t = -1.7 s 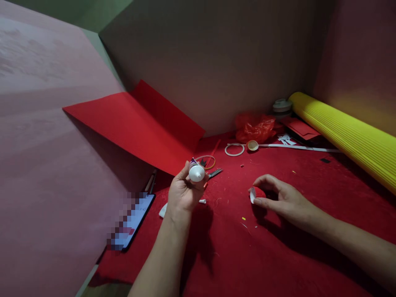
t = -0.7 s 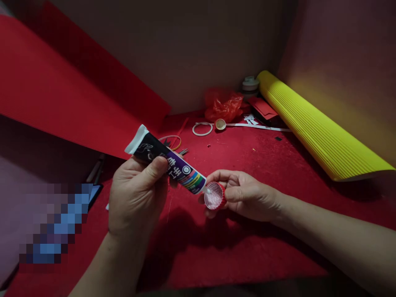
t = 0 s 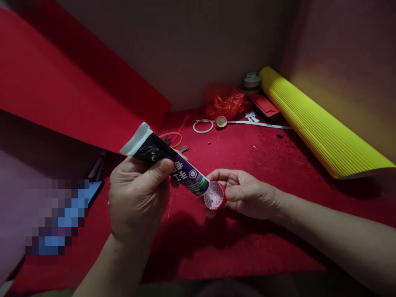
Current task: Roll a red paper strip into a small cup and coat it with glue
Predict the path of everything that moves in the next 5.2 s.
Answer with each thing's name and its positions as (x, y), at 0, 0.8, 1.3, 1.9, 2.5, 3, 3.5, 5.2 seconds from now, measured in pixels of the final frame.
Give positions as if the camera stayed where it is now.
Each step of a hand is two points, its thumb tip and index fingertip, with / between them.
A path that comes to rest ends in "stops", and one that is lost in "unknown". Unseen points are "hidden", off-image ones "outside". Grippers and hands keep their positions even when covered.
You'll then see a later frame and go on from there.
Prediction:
black and purple glue tube: (168, 163) (168, 162) (169, 163) (167, 161) (172, 161) (173, 159) (139, 149) hidden
left hand: (173, 157)/(170, 152) (180, 156)/(172, 154) (181, 155)/(170, 155) (178, 155)/(167, 156) (182, 153)/(172, 160) (181, 147)/(171, 158) (121, 143)/(116, 143) outside

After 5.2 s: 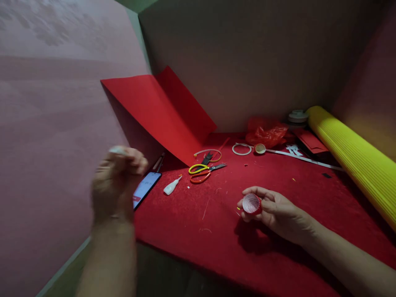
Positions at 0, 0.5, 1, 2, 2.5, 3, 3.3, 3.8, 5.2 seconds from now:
small red paper cup: (252, 205) (253, 207) (253, 208) (252, 204) (252, 205) (256, 202) (257, 202) (257, 198) (256, 195)
small white glue cap: (116, 150) (110, 156) (136, 162) (195, 184) (163, 179) hidden hidden hidden hidden
left hand: (143, 157)/(150, 164) (125, 157)/(121, 162) (143, 167)/(138, 165) (198, 185)/(194, 185) (159, 216)/(168, 201) unknown
right hand: (261, 203)/(247, 194) (258, 204)/(245, 195) (256, 202)/(245, 195) (260, 203)/(247, 194) (261, 203)/(247, 194) (266, 201)/(251, 193) (268, 200)/(250, 191) (267, 197)/(250, 188) (266, 195)/(252, 184)

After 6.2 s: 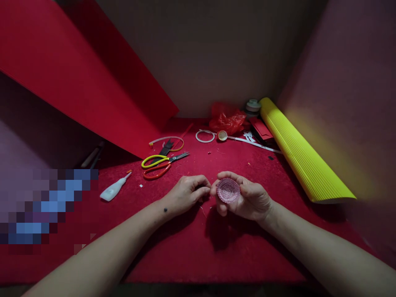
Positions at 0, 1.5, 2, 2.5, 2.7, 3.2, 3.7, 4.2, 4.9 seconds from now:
small red paper cup: (228, 191) (219, 191) (220, 189) (214, 195) (213, 197) (213, 197) (215, 191) (217, 182) (221, 182)
left hand: (210, 190)/(211, 194) (210, 189)/(208, 195) (209, 189)/(208, 196) (208, 190)/(211, 192) (210, 189)/(212, 191) (212, 187)/(215, 186) (210, 189)/(212, 190) stops
right hand: (242, 188)/(222, 176) (231, 197)/(216, 178) (232, 192)/(215, 175) (211, 208)/(206, 185) (210, 210)/(206, 183) (210, 212)/(206, 179) (214, 201)/(207, 181) (226, 186)/(214, 171) (231, 178)/(213, 176)

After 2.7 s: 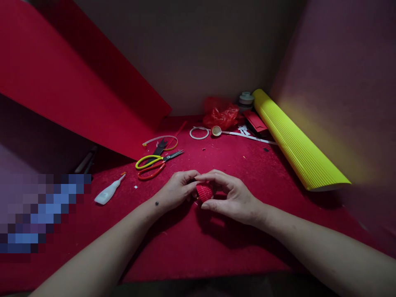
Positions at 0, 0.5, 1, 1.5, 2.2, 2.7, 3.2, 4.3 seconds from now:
small red paper cup: (204, 193) (205, 193) (206, 187) (208, 177) (212, 178) (218, 178) stops
right hand: (202, 206)/(196, 180) (202, 208)/(197, 176) (205, 197)/(198, 177) (216, 181)/(206, 166) (221, 173)/(204, 172) (226, 170)/(208, 175) (227, 171)/(207, 174) (228, 172)/(208, 170)

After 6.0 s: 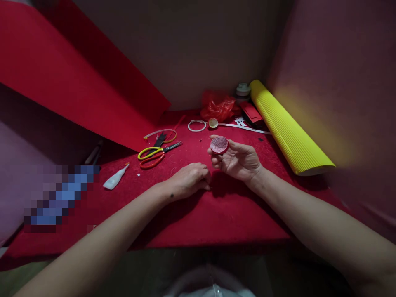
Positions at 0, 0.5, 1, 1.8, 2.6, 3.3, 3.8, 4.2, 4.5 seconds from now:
small red paper cup: (219, 145) (218, 149) (219, 147) (216, 148) (210, 152) (206, 156) (206, 155) (215, 148) (217, 144)
left hand: (209, 185)/(208, 186) (188, 262)/(196, 263) (201, 252)/(207, 216) (211, 288)/(226, 260) (197, 174)/(189, 176) (200, 143)/(210, 145) (183, 140)/(176, 114) (188, 140)/(189, 138) (190, 144)/(199, 147)
right hand: (228, 142)/(213, 138) (227, 146)/(213, 142) (226, 145)/(212, 141) (226, 146)/(211, 142) (215, 154)/(210, 143) (211, 159)/(207, 147) (211, 158)/(206, 146) (222, 143)/(212, 143) (224, 141)/(218, 145)

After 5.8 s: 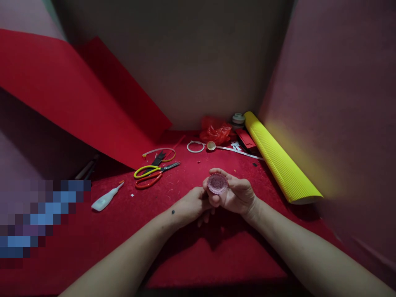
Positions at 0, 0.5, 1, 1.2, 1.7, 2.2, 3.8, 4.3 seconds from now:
small red paper cup: (217, 183) (216, 185) (215, 186) (213, 186) (212, 187) (211, 187) (218, 172) (217, 172)
right hand: (229, 183)/(212, 172) (227, 185)/(210, 173) (226, 185)/(209, 175) (224, 185)/(208, 176) (224, 186)/(207, 176) (221, 184)/(204, 177) (226, 169)/(210, 167) (228, 170)/(211, 167)

